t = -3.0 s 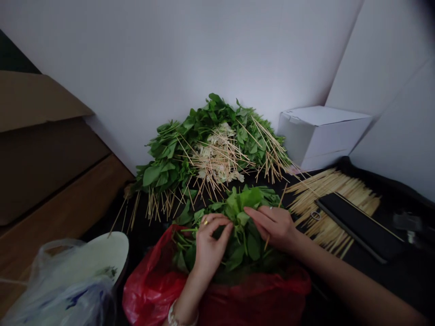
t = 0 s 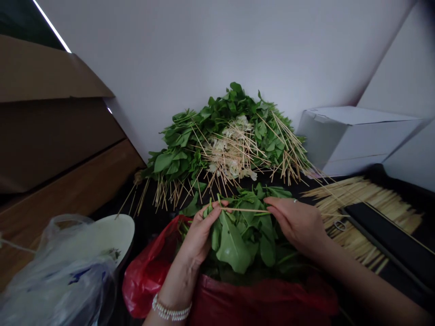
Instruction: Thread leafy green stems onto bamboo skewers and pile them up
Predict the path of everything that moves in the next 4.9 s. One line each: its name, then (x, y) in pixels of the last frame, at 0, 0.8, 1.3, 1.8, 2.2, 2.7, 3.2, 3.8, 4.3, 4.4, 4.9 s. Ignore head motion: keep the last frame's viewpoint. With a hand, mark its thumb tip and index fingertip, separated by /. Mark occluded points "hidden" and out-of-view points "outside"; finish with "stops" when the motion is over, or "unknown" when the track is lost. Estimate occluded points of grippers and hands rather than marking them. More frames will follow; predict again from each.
bamboo skewer: (262, 211) (259, 207) (259, 207) (259, 208) (258, 208) (257, 212) (256, 212) (266, 199) (266, 198) (266, 198) (277, 185)
broad-leaved green stem with dark spot: (228, 239) (218, 238) (220, 239) (219, 238) (220, 238) (224, 238) (226, 237) (212, 238) hidden hidden hidden
left hand: (223, 209)/(226, 204) (216, 203)/(220, 199) (219, 205)/(218, 202) (219, 205)/(216, 202) (219, 205)/(216, 203) (225, 208)/(220, 209) (227, 209)/(224, 210) (213, 209)/(212, 207) unknown
right hand: (270, 210)/(262, 204) (267, 209)/(272, 215) (266, 208)/(274, 214) (266, 208)/(274, 214) (266, 209)/(274, 214) (264, 213)/(270, 218) (261, 213)/(270, 221) (272, 199)/(280, 209) (271, 199)/(277, 208) (271, 198)/(277, 208) (283, 190)/(279, 189)

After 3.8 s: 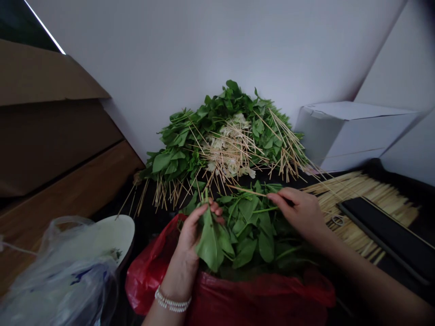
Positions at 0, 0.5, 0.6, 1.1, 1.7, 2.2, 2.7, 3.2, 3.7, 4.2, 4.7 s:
bamboo skewer: (264, 196) (264, 195) (263, 195) (275, 182) (280, 179) (259, 202) (257, 207) (257, 207) (255, 208) (252, 215) (269, 195)
long leafy green stem: hidden hidden hidden hidden (251, 216) (228, 224) (218, 226) (216, 226) (214, 226) (222, 231) (234, 203)
right hand: (269, 196)/(277, 205) (269, 195)/(275, 205) (269, 195)/(275, 204) (280, 186)/(276, 186) (286, 185)/(280, 182) (266, 207)/(261, 203) (265, 210)/(259, 207) (266, 211)/(258, 208) (265, 213)/(258, 210) (267, 218)/(255, 215) (277, 202)/(269, 197)

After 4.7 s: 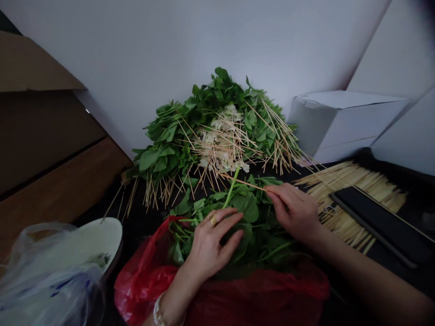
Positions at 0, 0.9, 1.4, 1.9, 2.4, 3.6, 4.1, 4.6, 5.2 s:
bamboo skewer: (262, 189) (259, 193) (255, 199) (247, 206) (247, 207) (247, 208) (246, 211) (262, 187) (261, 188)
long leafy green stem: (227, 199) (225, 202) (222, 214) (218, 221) (218, 221) (219, 222) (217, 225) (230, 200) (229, 199)
thin leafy green stem: hidden hidden (196, 202) (200, 206) (201, 215) (202, 216) (206, 220) (218, 194) (215, 194)
left hand: (239, 234)/(246, 215) (238, 230)/(251, 218) (194, 204)/(198, 201) (200, 204)/(201, 200) (203, 205)/(201, 201) (202, 205)/(198, 201) (210, 210)/(206, 207) (209, 206)/(210, 203) (218, 214)/(217, 213)
right hand: (271, 196)/(263, 192) (266, 199)/(259, 196) (263, 205)/(256, 201) (260, 212)/(250, 206) (260, 212)/(249, 207) (261, 213)/(248, 208) (259, 214)/(248, 211) (271, 195)/(262, 192) (268, 195)/(261, 192)

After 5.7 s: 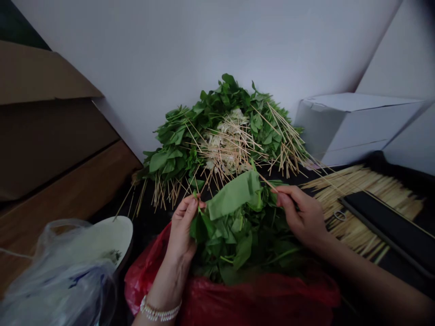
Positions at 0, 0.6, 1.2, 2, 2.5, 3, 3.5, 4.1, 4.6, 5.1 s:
bamboo skewer: (273, 188) (253, 210) (253, 211) (253, 211) (277, 180) (275, 185) (265, 200) (254, 213) (256, 217) (253, 213)
long leafy green stem: (250, 196) (226, 227) (226, 227) (227, 227) (254, 186) (254, 193) (246, 208) (228, 231) (232, 238) (229, 232)
thin leafy green stem: (233, 195) (212, 229) (213, 230) (220, 232) hidden hidden hidden hidden hidden hidden
leafy green sprig: (200, 220) (203, 218) (205, 221) (216, 227) (238, 180) (236, 189) (223, 211) (214, 232) (213, 248) (212, 237)
slender green stem: hidden hidden hidden hidden hidden hidden (190, 202) (204, 203) (197, 212) (205, 212)
left hand: (199, 201)/(197, 198) (207, 204)/(208, 195) (209, 206)/(205, 200) (213, 204)/(212, 194) (232, 219)/(236, 226) (216, 209)/(214, 201) (192, 199)/(191, 190) (207, 204)/(203, 198) (198, 203)/(195, 195) (207, 210)/(202, 203)
right hand: (281, 196)/(273, 194) (265, 216)/(256, 212) (265, 215)/(255, 212) (267, 214)/(256, 212) (286, 192)/(278, 191) (283, 196)/(276, 196) (277, 208)/(269, 208) (265, 216)/(257, 216) (266, 222)/(258, 223) (265, 218)/(256, 219)

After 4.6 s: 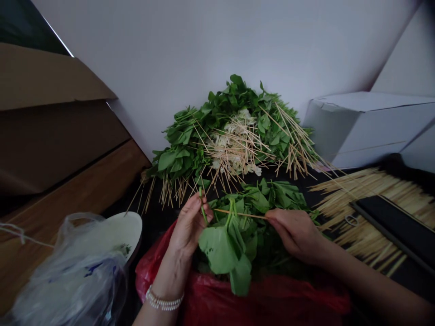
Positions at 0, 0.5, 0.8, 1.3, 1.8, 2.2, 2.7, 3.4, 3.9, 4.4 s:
bamboo skewer: (262, 217) (259, 214) (259, 214) (258, 215) (282, 189) (286, 180) (287, 179) (285, 182) (283, 184) (282, 184)
long leafy green stem: (238, 237) (234, 232) (234, 232) (235, 233) (265, 195) (262, 184) (263, 184) (262, 184) stops
leafy green sprig: (219, 246) (218, 236) (218, 236) (220, 238) (247, 189) (247, 174) (248, 174) (244, 178) (242, 179) (241, 180)
slender green stem: (203, 210) (211, 210) (212, 210) (218, 212) (254, 168) (261, 158) (263, 156) (260, 160) stops
small-leaved green sprig: hidden hidden hidden hidden hidden hidden (212, 223) (212, 251) hidden hidden
left hand: (205, 202)/(202, 194) (213, 208)/(209, 202) (215, 209)/(210, 203) (223, 213)/(216, 210) (227, 212)/(231, 205) (238, 217)/(245, 215) (204, 202)/(206, 221) (226, 229)/(225, 219) (206, 207)/(206, 198) (220, 233)/(226, 232)
right hand: (272, 223)/(264, 224) (271, 219)/(262, 219) (271, 219)/(262, 220) (271, 219)/(261, 220) (289, 197)/(282, 198) (293, 191)/(286, 193) (293, 190)/(286, 192) (292, 193)/(284, 194) stops

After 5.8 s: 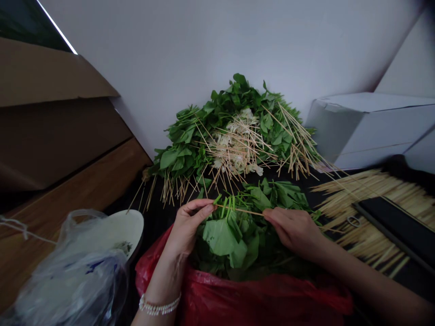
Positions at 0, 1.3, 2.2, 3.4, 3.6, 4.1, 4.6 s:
leafy green sprig: (220, 235) (220, 234) (222, 232) (221, 233) (220, 236) (223, 242) (224, 244)
left hand: (215, 207)/(212, 203) (217, 205)/(215, 203) (217, 207)/(216, 205) (218, 207)/(215, 206) (221, 210)/(217, 207) (231, 218)/(228, 227) (230, 221)/(227, 228)

